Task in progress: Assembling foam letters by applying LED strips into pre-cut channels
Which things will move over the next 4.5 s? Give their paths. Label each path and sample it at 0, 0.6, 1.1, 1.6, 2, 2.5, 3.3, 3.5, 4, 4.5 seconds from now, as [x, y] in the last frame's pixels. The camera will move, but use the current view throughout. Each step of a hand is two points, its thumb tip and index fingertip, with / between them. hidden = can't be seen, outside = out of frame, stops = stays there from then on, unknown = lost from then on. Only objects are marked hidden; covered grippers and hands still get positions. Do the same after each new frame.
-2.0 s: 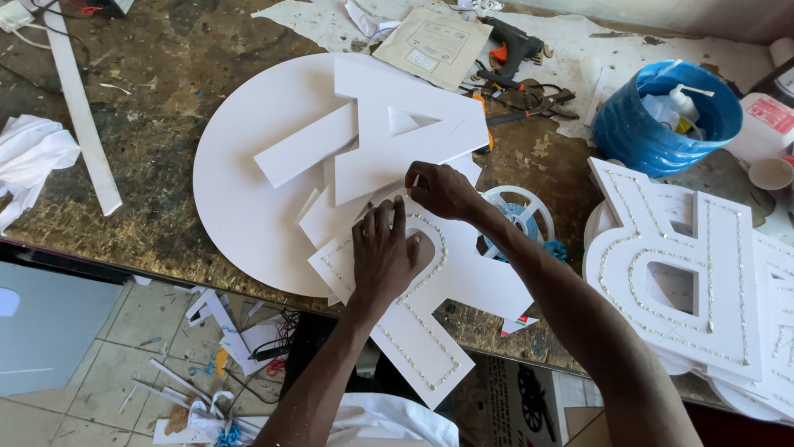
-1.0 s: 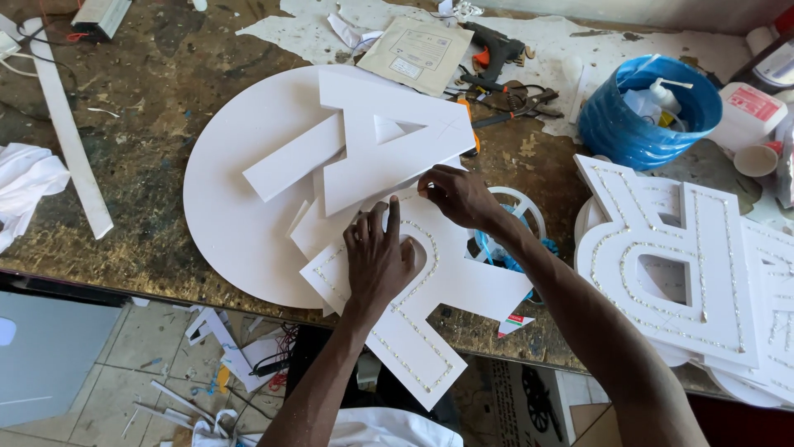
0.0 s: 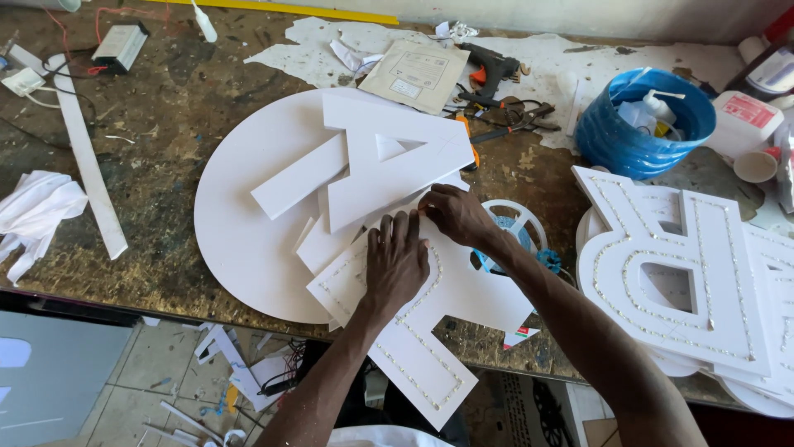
white foam letter R: [424, 298] [424, 307] [422, 304] [435, 306] stops
LED strip: [416, 214] [429, 217] [443, 220] [426, 236] [427, 227] [422, 238] [429, 243] [425, 242] [434, 250] [436, 257]
tangle of blue backing tape: [546, 260] [546, 260] [508, 268] [551, 230] [557, 237] stops
left hand: [425, 241]/[414, 212] [427, 240]/[420, 213] [436, 251]/[416, 215] [400, 264]/[379, 238] [414, 268]/[405, 230] [416, 259]/[407, 230] [418, 261]/[422, 234] [423, 260]/[416, 232] [424, 260]/[422, 231] [425, 269]/[434, 243]
right hand: [424, 210]/[425, 213] [446, 228]/[438, 228] [484, 224]/[472, 218] [565, 205]/[560, 187] [446, 221]/[436, 211] [448, 241]/[427, 234] [444, 249]/[435, 247] [440, 253]/[434, 247] [447, 268]/[443, 266] [454, 277]/[439, 259]

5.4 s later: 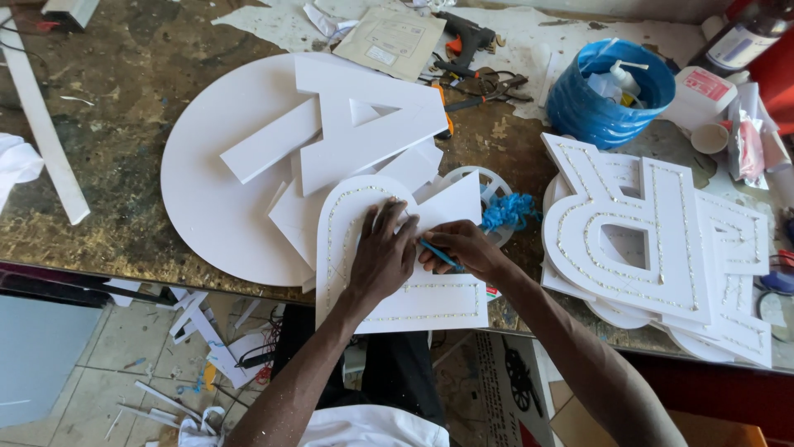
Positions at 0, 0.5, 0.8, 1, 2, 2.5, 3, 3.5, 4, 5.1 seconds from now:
white foam letter R: [399, 261] [402, 264] [405, 265] [404, 264] [401, 263] [377, 272] [358, 281] stops
LED strip: [416, 236] [419, 229] [423, 227] [426, 222] [424, 213] [417, 217] [400, 236] [402, 239] stops
tangle of blue backing tape: [506, 212] [524, 195] [524, 195] [524, 195] [524, 195] [516, 195] [511, 211] stops
left hand: [414, 239]/[418, 218] [412, 230]/[421, 217] [415, 232]/[419, 230] [419, 232]/[419, 231] [416, 226]/[417, 204] [385, 241]/[392, 222] [379, 244]/[389, 229] [379, 246]/[389, 241] [378, 247]/[387, 251] [379, 251]/[383, 253]
right hand: [422, 234]/[416, 241] [420, 240]/[416, 236] [434, 235]/[428, 236] [440, 227]/[436, 233] [436, 214]/[437, 209] [560, 137]/[555, 140] [419, 237]/[419, 228] [421, 234]/[420, 233] [422, 234]/[421, 232] [427, 238]/[435, 236]

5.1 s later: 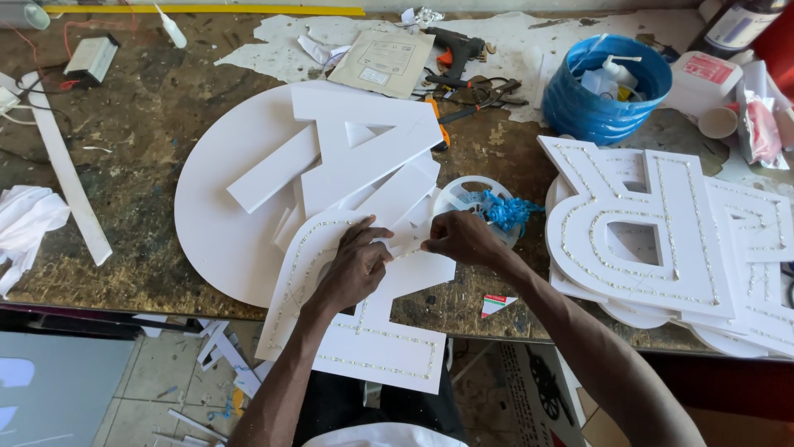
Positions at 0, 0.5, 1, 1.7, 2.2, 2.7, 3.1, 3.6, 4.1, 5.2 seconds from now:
white foam letter R: [362, 298] [359, 299] [356, 301] [361, 305] [367, 301] [365, 301] [365, 300] [379, 303] stops
LED strip: [407, 251] [407, 252] [408, 254] [420, 242] [420, 248] [419, 249] [419, 247] [418, 213] stops
left hand: [381, 264]/[386, 265] [381, 265]/[385, 268] [380, 267]/[389, 264] [405, 257]/[402, 247] [399, 259]/[402, 250] [397, 258]/[396, 251] [399, 260]/[396, 248] [420, 219]/[416, 210] [423, 218]/[409, 204] [418, 218]/[418, 211]
right hand: [427, 247]/[436, 245] [429, 250]/[437, 248] [428, 251]/[434, 251] [439, 236]/[449, 228] [447, 238]/[447, 232] [444, 241]/[450, 234] [445, 241]/[455, 222] [434, 210]/[428, 204] [430, 215]/[428, 212] [431, 219]/[429, 219]

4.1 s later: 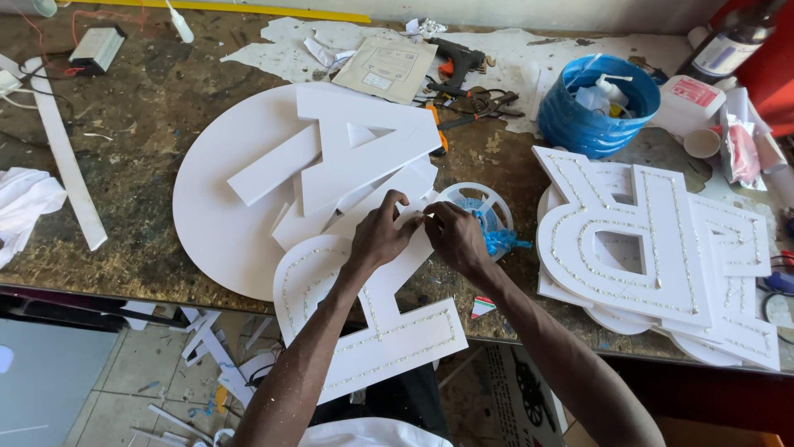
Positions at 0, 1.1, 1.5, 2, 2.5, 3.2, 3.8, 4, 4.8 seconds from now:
white foam letter R: [370, 298] [372, 301] [373, 302] [372, 302] [370, 303] [372, 302] [353, 317] [326, 307] [350, 275]
white plastic LED strip reel: [473, 221] [473, 221] [473, 221] [473, 221] [473, 221] [473, 221] [473, 221] [473, 221] [480, 174]
LED strip: [421, 217] [417, 218] [418, 221] [415, 221] [413, 223] [413, 225] [379, 234] [349, 229] [330, 169]
tangle of blue backing tape: [499, 241] [499, 241] [499, 241] [499, 241] [499, 241] [499, 241] [499, 241] [499, 241] [480, 128]
left hand: [419, 220]/[406, 206] [414, 220]/[414, 213] [415, 223]/[415, 219] [411, 223]/[411, 221] [410, 223]/[415, 218] [411, 223]/[413, 214] [372, 224]/[378, 198] [313, 203]/[308, 173] [237, 200]/[216, 183]
right hand: [425, 217]/[424, 215] [427, 221]/[425, 221] [428, 225]/[426, 228] [424, 229]/[421, 233] [418, 239]/[415, 238] [424, 261]/[415, 230] [393, 257]/[381, 237] [389, 248]/[378, 243] [509, 92]/[504, 94]

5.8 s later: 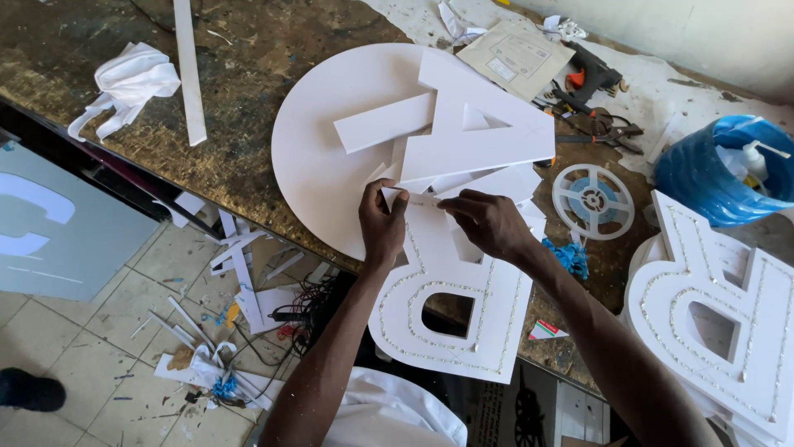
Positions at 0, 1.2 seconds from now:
white foam letter R: [447, 279] [455, 293]
LED strip: [423, 202] [439, 219]
left hand: [402, 193]/[393, 184] [435, 211]/[413, 205]
right hand: [452, 208]/[440, 207] [454, 230]/[447, 223]

